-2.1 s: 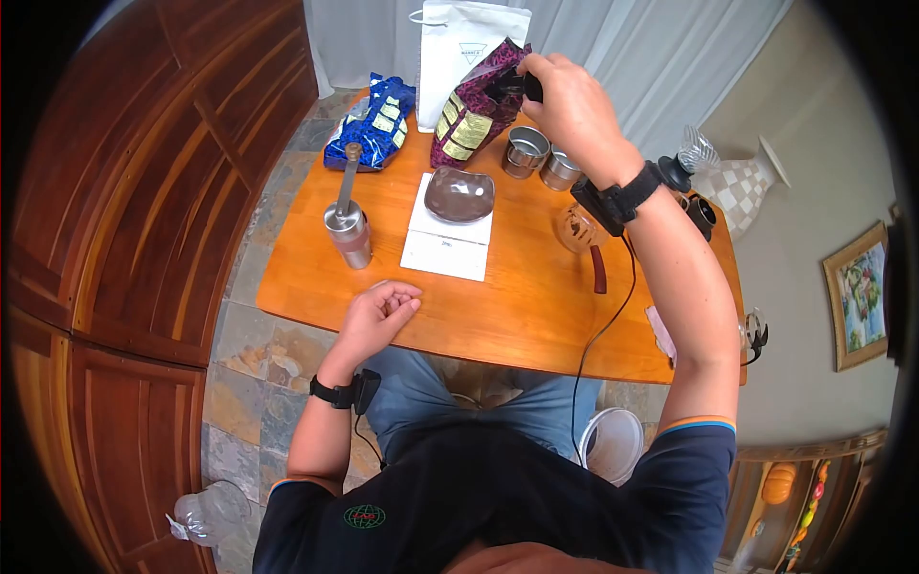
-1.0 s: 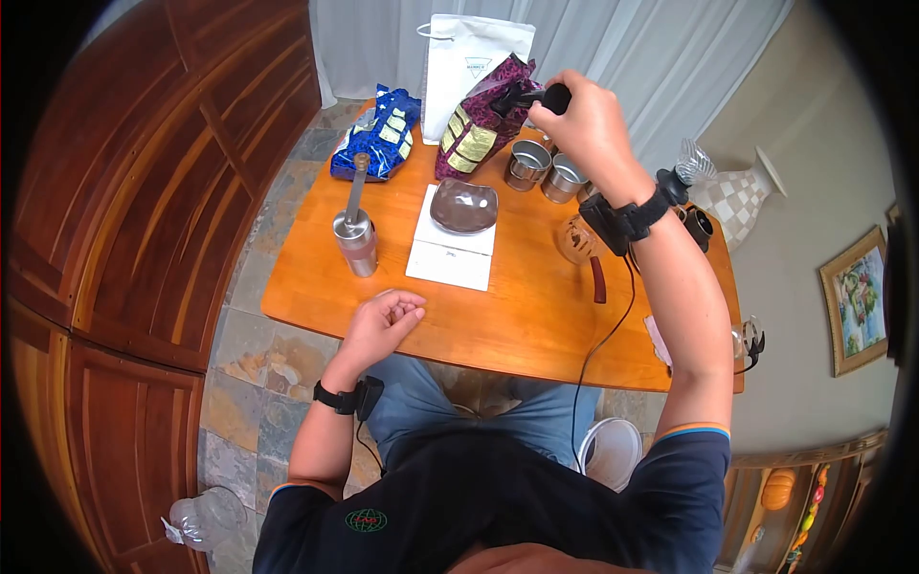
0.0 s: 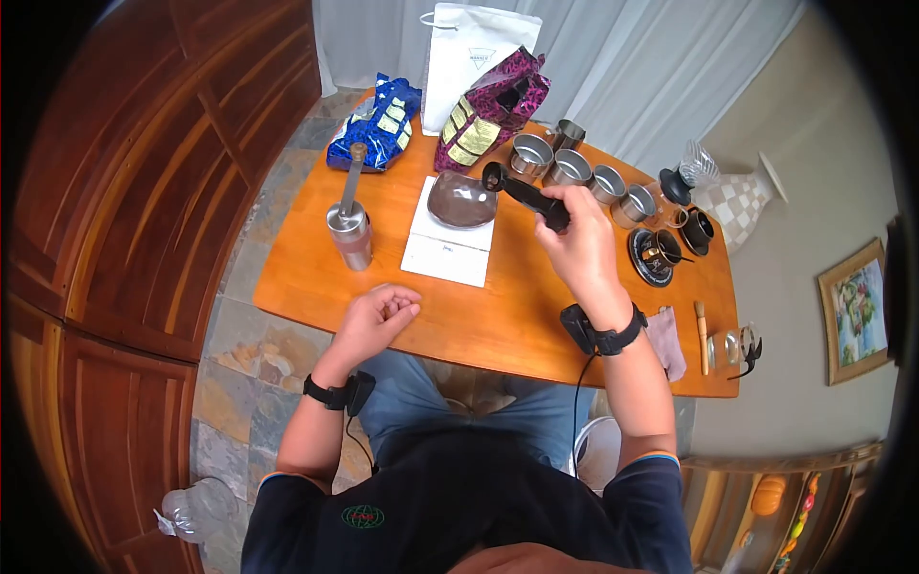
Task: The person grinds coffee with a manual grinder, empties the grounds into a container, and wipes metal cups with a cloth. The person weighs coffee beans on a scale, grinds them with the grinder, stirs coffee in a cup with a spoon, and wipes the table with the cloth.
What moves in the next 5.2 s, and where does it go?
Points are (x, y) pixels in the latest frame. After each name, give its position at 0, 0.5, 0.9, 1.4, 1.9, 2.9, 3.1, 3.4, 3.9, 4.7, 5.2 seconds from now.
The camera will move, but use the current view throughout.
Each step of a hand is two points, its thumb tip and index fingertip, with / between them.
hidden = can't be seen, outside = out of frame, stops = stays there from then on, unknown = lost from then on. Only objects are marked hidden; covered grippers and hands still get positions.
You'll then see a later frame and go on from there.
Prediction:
black coffee scoop: (524, 194) (492, 207) (507, 204) (547, 119) (547, 111) (536, 270) (535, 260) (528, 256) stops
purple coffee bag: (487, 112) (487, 112) (487, 112) (487, 112) (487, 112) (487, 112) (487, 112) (487, 112) (538, 118) (474, 104) (476, 105)
left hand: (415, 308)/(414, 302) (416, 309)/(416, 302) (416, 307)/(416, 300) (415, 309)/(414, 302) (416, 307)/(415, 299) (416, 311)/(415, 304) (417, 312)/(416, 306) (542, 205)/(533, 149) (555, 98)/(541, 91) (482, 62)/(476, 54) (476, 71)/(472, 63)
right hand: (542, 218)/(550, 195) (524, 241)/(515, 225) (532, 240)/(527, 215) (561, 135)/(579, 115) (559, 128)/(582, 108) (528, 304)/(549, 301) (533, 299)/(541, 294) (540, 285)/(559, 268) (570, 331)/(577, 316) (572, 344)/(573, 338) (573, 347)/(575, 336)

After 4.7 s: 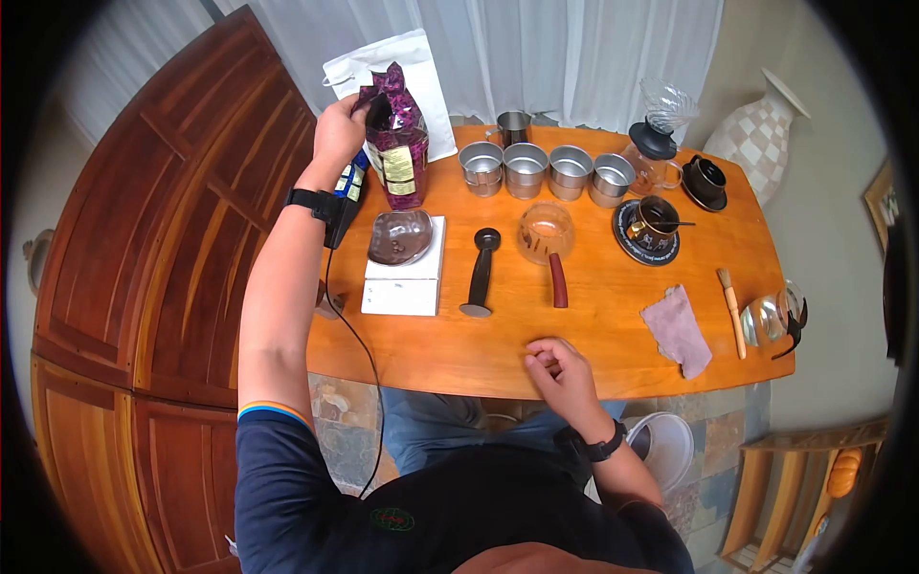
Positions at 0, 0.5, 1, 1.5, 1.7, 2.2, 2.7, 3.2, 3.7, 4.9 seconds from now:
purple coffee bag: (395, 139) (397, 139) (400, 140) (404, 140) (404, 139) (398, 139) (390, 140) (397, 140) (398, 141) (415, 135)
left hand: (368, 105)/(364, 98) (365, 116)/(365, 107) (369, 119)/(367, 110) (382, 121)/(373, 117) (384, 121)/(375, 117) (369, 122)/(366, 121) (356, 123)/(353, 126) (367, 122)/(346, 117) (378, 122)/(341, 120) (379, 125)/(379, 123)

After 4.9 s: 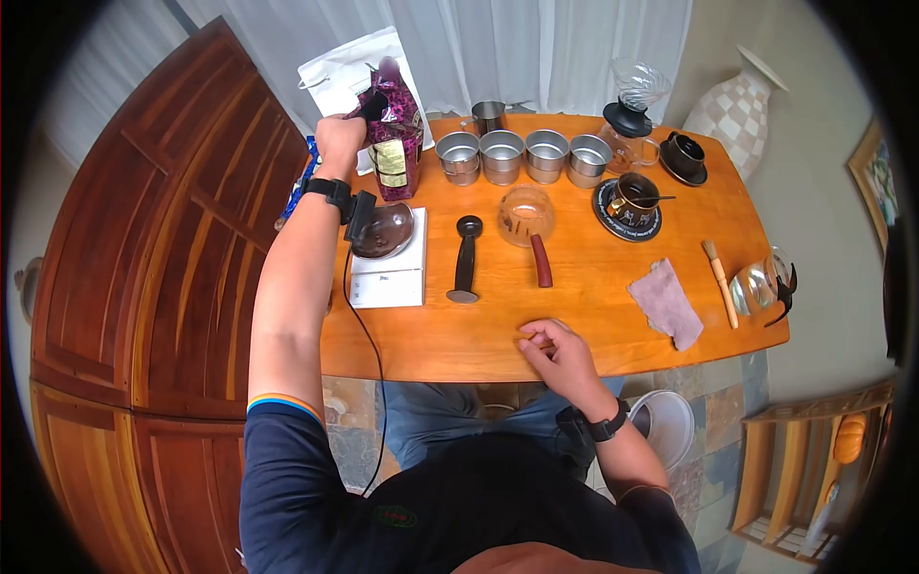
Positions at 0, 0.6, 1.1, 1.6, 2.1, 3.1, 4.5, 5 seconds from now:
purple coffee bag: (392, 131) (397, 128) (402, 128) (402, 128) (378, 133) stops
left hand: (355, 123)/(356, 121) (362, 117)/(364, 121) (371, 112)/(361, 117) (375, 113)/(369, 124) (346, 125)/(343, 134) (361, 119)/(344, 104) (349, 121)/(339, 129) (358, 121)/(339, 104)

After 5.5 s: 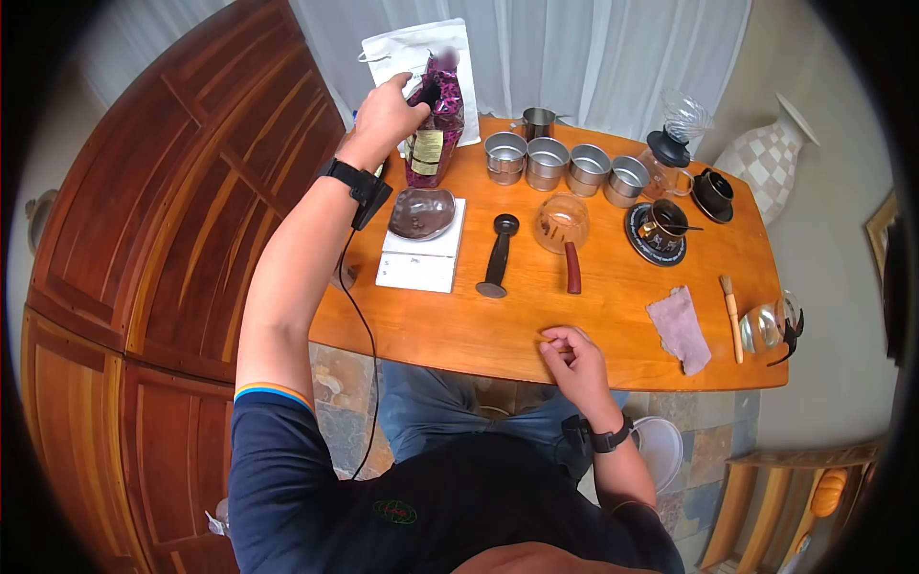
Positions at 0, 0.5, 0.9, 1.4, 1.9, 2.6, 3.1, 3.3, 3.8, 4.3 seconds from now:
purple coffee bag: (435, 122) (435, 122) (437, 123) (430, 121) (410, 120) (400, 120) (407, 118) (412, 121) stops
left hand: (423, 107)/(405, 78) (427, 101)/(413, 80) (431, 97)/(422, 80) (408, 100)/(391, 102) (383, 101)/(391, 113) (385, 102)/(395, 116) (388, 101)/(398, 117) (392, 99)/(406, 113) (407, 152)/(413, 134) (418, 151)/(414, 129)
right hand: (546, 345)/(548, 337) (546, 346)/(550, 337) (546, 346)/(550, 337) (547, 346)/(549, 338) (563, 349)/(564, 331) (401, 140)/(442, 109) (401, 149)/(407, 115) (415, 146)/(422, 119) (424, 150)/(426, 123) (426, 148)/(439, 125)

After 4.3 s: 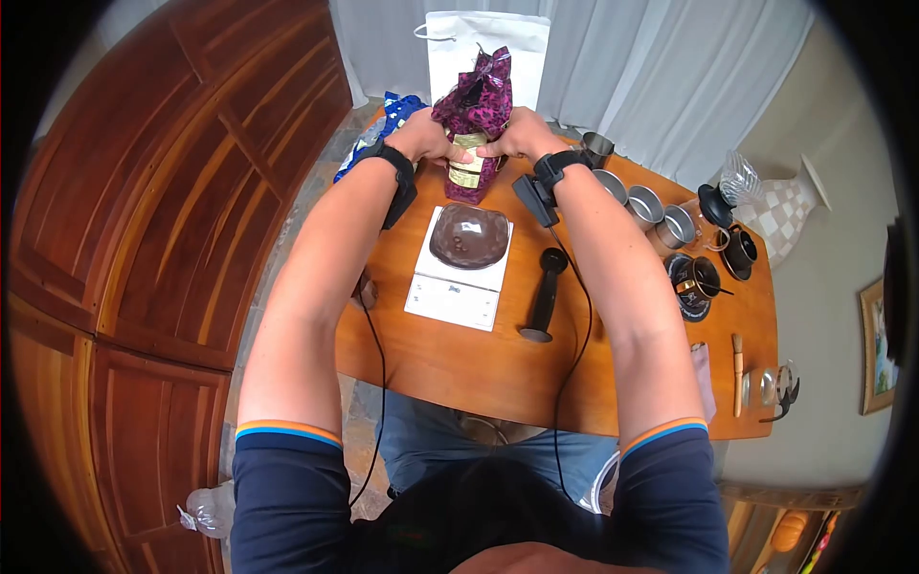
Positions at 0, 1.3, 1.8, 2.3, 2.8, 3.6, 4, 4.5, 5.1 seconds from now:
manual coffee grinder body: (365, 293) (365, 293) (365, 293) (365, 293) (365, 293) (355, 279) (348, 290) (352, 266) (345, 265)
grinder crank handle: hidden hidden hidden hidden (346, 228) (346, 228) (372, 250) (373, 285) (403, 333)
round steel grinder lid: hidden hidden hidden hidden (333, 283) (344, 268) (335, 278) (341, 257) (333, 256)
left hand: (470, 159)/(466, 130) (472, 107)/(467, 99) (456, 120)/(445, 79) (425, 92)/(420, 57) (320, 287)/(284, 252) (373, 290)/(354, 266) (369, 321)/(342, 266) (364, 281)/(342, 250) (357, 282)/(342, 253)
right hand: (479, 157)/(493, 131) (502, 146)/(512, 108) (510, 154)/(537, 106) (537, 143)/(562, 113) (623, 337)/(607, 329) (449, 335)/(450, 310) (389, 245)/(398, 198) (393, 305)/(402, 285) (423, 369)/(437, 351)

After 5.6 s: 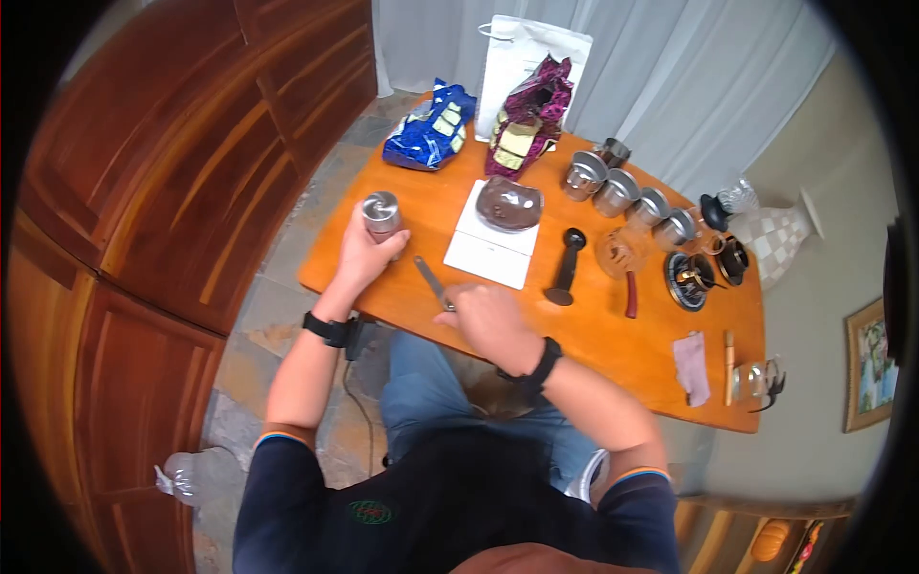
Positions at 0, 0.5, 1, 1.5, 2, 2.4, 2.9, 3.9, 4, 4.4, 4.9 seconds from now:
manual coffee grinder body: (382, 221) (383, 224) (427, 231) (439, 239) (425, 244) (396, 249) (405, 263) (412, 263) (416, 269) (418, 284) (439, 284)
grinder crank handle: (434, 283) (449, 295) (449, 295) (449, 295) (449, 295) (449, 295) (449, 295) (449, 295) (449, 295) (449, 295) hidden
round steel grinder lid: (379, 207) (379, 206) (439, 209) (460, 220) (493, 214) (505, 301) (482, 305) stops
left hand: (407, 234)/(388, 207) (413, 236)/(395, 219) (464, 253)/(436, 214) (467, 262)/(456, 227) (449, 273)/(443, 234) (436, 267)/(416, 235) (443, 282)/(421, 253) (453, 286)/(428, 252) (458, 294)/(431, 254) (457, 321)/(426, 263) (461, 304)/(448, 270)
right hand: (442, 318)/(460, 306) (448, 294)/(474, 271) (424, 215)/(465, 211) (440, 234)/(468, 217) (472, 248)/(486, 202) (485, 321)/(503, 287) (475, 323)/(485, 285) (536, 218)/(541, 240) (531, 211)/(532, 231) (526, 215)/(520, 222) (541, 213)/(530, 206)

